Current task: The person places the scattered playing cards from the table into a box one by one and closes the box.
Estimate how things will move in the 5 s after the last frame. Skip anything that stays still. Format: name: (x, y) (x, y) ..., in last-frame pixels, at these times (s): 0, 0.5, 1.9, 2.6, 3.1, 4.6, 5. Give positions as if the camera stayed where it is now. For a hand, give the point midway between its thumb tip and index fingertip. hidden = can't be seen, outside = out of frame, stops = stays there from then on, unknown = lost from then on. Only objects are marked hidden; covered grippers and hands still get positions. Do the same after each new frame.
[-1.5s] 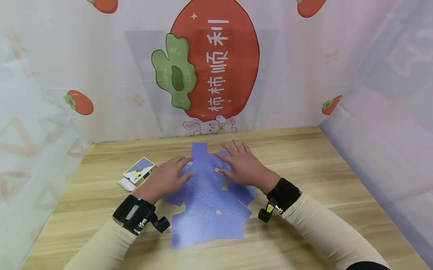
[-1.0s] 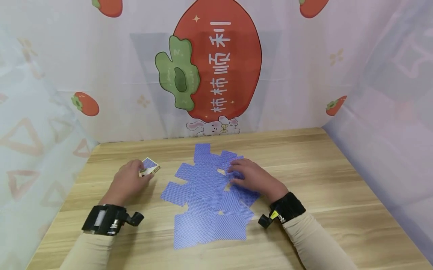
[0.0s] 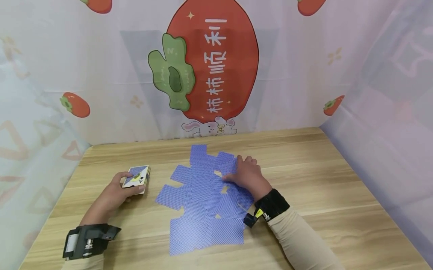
playing card box: (137, 178) (144, 184) (152, 167) (161, 165) (165, 167) (180, 174) (179, 173)
blue-backed playing card: (225, 162) (223, 164) (220, 163) (192, 182) (184, 190) (186, 185) hidden
left hand: (132, 181) (140, 185) (153, 179) (161, 180) (164, 179) (177, 184) (176, 184)
right hand: (229, 168) (226, 171) (223, 165) (199, 183) (191, 192) (192, 185) (194, 181)

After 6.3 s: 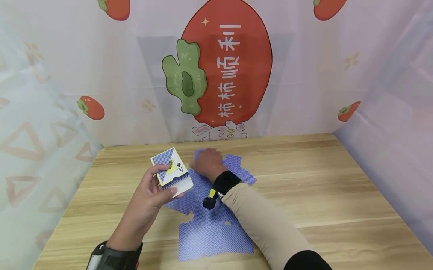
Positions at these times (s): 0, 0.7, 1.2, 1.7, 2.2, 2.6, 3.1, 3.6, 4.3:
blue-backed playing card: (181, 204) (170, 220) (173, 226) stops
blue-backed playing card: (201, 156) (212, 166) (225, 167) stops
blue-backed playing card: (233, 164) (233, 164) (240, 163) stops
right hand: (193, 161) (189, 194) (217, 202) (216, 196) (217, 201) (222, 199) (249, 173) (250, 177) (247, 177)

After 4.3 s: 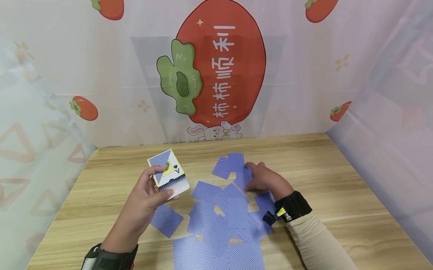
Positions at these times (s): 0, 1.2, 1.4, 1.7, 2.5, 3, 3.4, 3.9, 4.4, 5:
playing card box: (167, 170) (167, 171) (168, 172) (168, 171) (171, 175) (176, 175) (180, 175) (193, 184) (182, 184) (176, 187)
blue-backed playing card: (246, 178) (249, 184) (250, 185) (249, 185) (226, 186) (202, 198) (199, 197) (199, 195) hidden hidden
left hand: (165, 182) (165, 181) (165, 181) (165, 182) (170, 183) (175, 185) (180, 187) (191, 193) (180, 193) (174, 197)
right hand: (242, 177) (247, 185) (247, 186) (247, 186) (231, 188) (211, 203) (204, 199) (208, 192) (221, 187) outside

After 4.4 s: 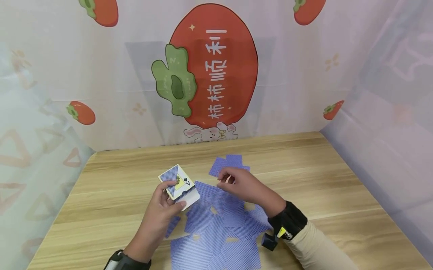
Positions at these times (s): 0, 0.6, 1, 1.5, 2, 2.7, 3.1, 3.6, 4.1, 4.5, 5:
blue-backed playing card: hidden hidden hidden hidden (217, 187) (217, 175) (219, 168) (207, 199) (199, 211) (197, 211) (191, 205)
blue-backed playing card: (241, 176) (241, 176) (241, 176) (245, 170) (244, 169) (246, 166) (246, 168) stops
right hand: (216, 187) outside (213, 240) (215, 192) (207, 190) (213, 176) (215, 165) (205, 198) (197, 210) (193, 208) (192, 204)

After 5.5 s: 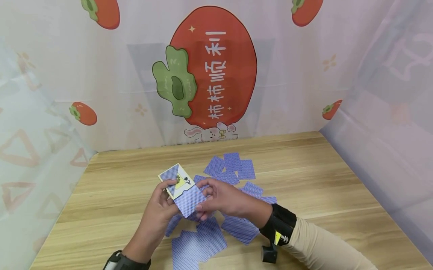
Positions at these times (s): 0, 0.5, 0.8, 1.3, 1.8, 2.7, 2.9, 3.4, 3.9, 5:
blue-backed playing card: (246, 170) (246, 170) (246, 170) (246, 170) (246, 170) (254, 170) (254, 170) (258, 172) stops
right hand: (192, 199) (197, 187) (215, 166) (240, 170) (248, 192) (242, 197) (242, 197) (245, 198) stops

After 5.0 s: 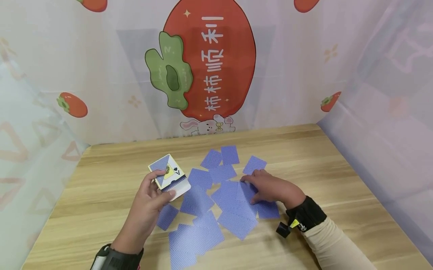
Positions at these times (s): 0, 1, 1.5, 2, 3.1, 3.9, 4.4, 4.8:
playing card box: (168, 174) (169, 173) (170, 174) (172, 174) (176, 175) (185, 181) (179, 178) (175, 175)
blue-backed playing card: (248, 191) (244, 189) (240, 203) (215, 208) (190, 198) (193, 193) hidden hidden
left hand: (165, 183) (166, 181) (167, 182) (171, 184) (174, 186) (183, 192) (176, 188) (173, 186)
right hand: (243, 193) (239, 188) (235, 199) (214, 203) (197, 199) (208, 183) (242, 157) (246, 163)

